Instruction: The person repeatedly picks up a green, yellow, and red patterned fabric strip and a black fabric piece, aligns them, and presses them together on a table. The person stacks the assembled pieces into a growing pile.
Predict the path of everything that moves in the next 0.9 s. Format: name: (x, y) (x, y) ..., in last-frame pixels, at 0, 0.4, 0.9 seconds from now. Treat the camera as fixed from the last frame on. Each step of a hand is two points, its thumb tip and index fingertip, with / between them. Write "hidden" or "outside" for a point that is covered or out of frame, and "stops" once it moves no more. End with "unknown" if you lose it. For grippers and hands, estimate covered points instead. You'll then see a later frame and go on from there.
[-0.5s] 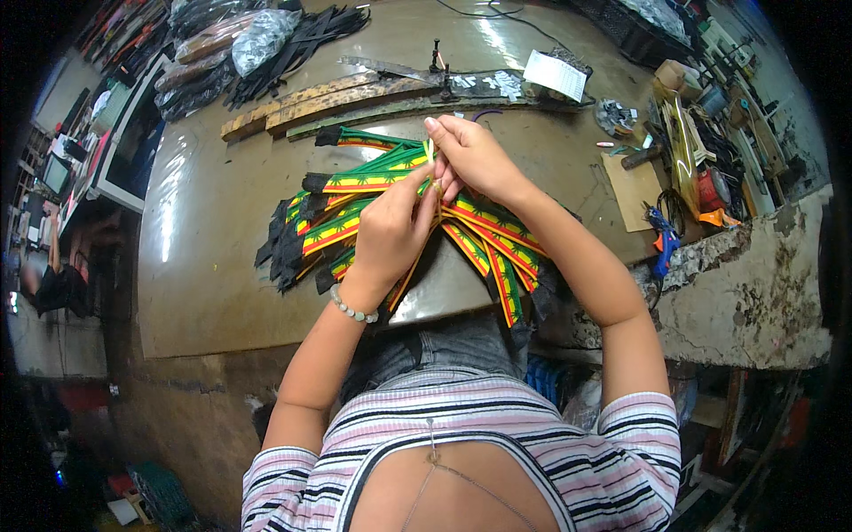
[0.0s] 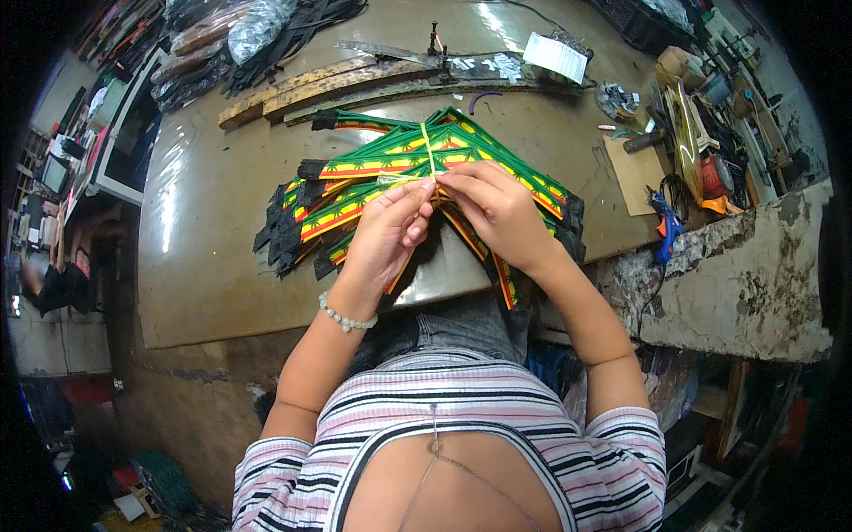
yellow tie string: (434, 176) (438, 178) (439, 193)
left hand: (420, 182)/(431, 183) (404, 200)/(400, 192) (400, 217)/(461, 242)
right hand: (453, 200)/(444, 180) (478, 178)/(473, 160) (451, 153)/(452, 153)

